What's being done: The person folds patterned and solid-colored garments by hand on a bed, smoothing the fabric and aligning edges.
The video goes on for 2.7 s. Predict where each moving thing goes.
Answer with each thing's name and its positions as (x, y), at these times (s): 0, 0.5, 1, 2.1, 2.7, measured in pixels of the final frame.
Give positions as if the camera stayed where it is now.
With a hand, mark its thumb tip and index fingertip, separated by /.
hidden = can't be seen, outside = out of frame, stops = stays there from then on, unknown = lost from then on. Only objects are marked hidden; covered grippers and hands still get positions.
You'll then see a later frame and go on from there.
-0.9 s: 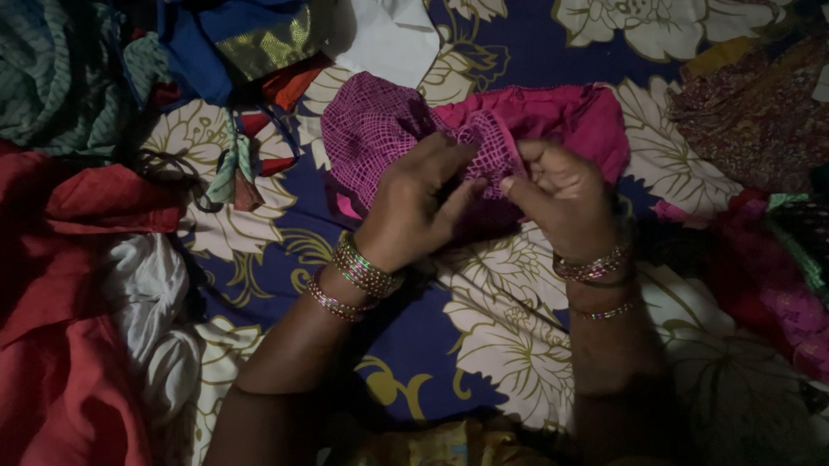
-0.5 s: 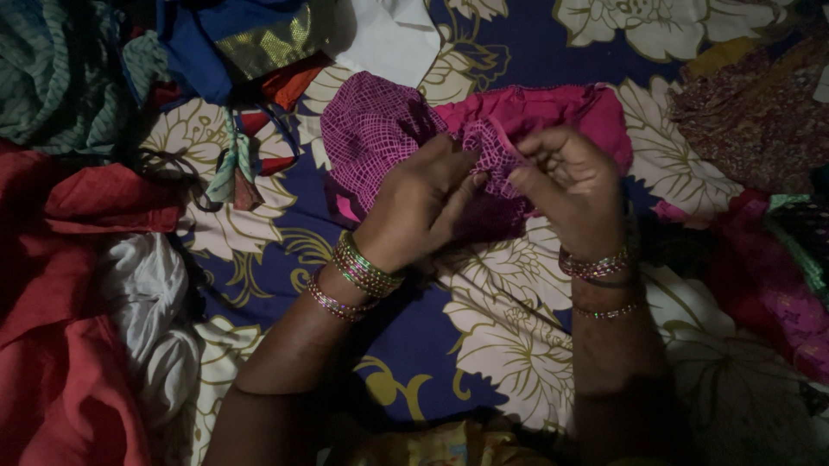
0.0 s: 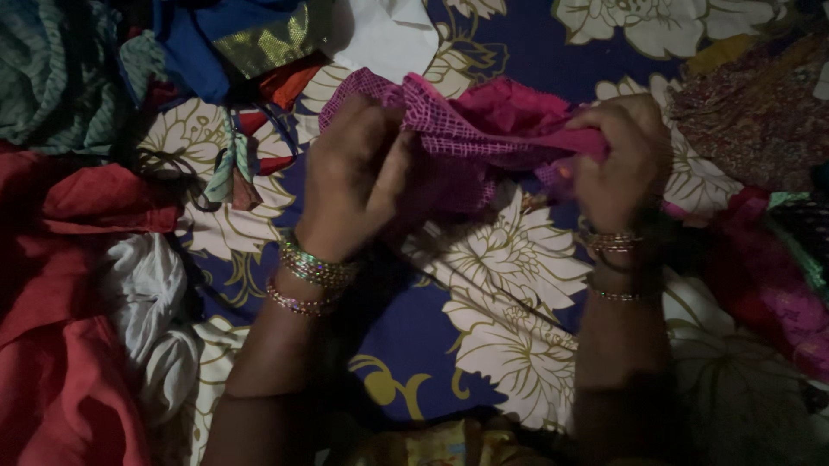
magenta checked blouse with pink lining: (460, 140) (443, 161) (439, 149) (409, 198) (406, 215)
left hand: (407, 138)/(402, 128) (347, 117)/(336, 123) (304, 122)/(295, 126) (297, 206)/(307, 185) (281, 204)/(290, 188)
right hand: (588, 146)/(575, 133) (529, 229)/(519, 218) (610, 135)/(593, 127) (494, 174)/(506, 115) (535, 144)/(532, 113)

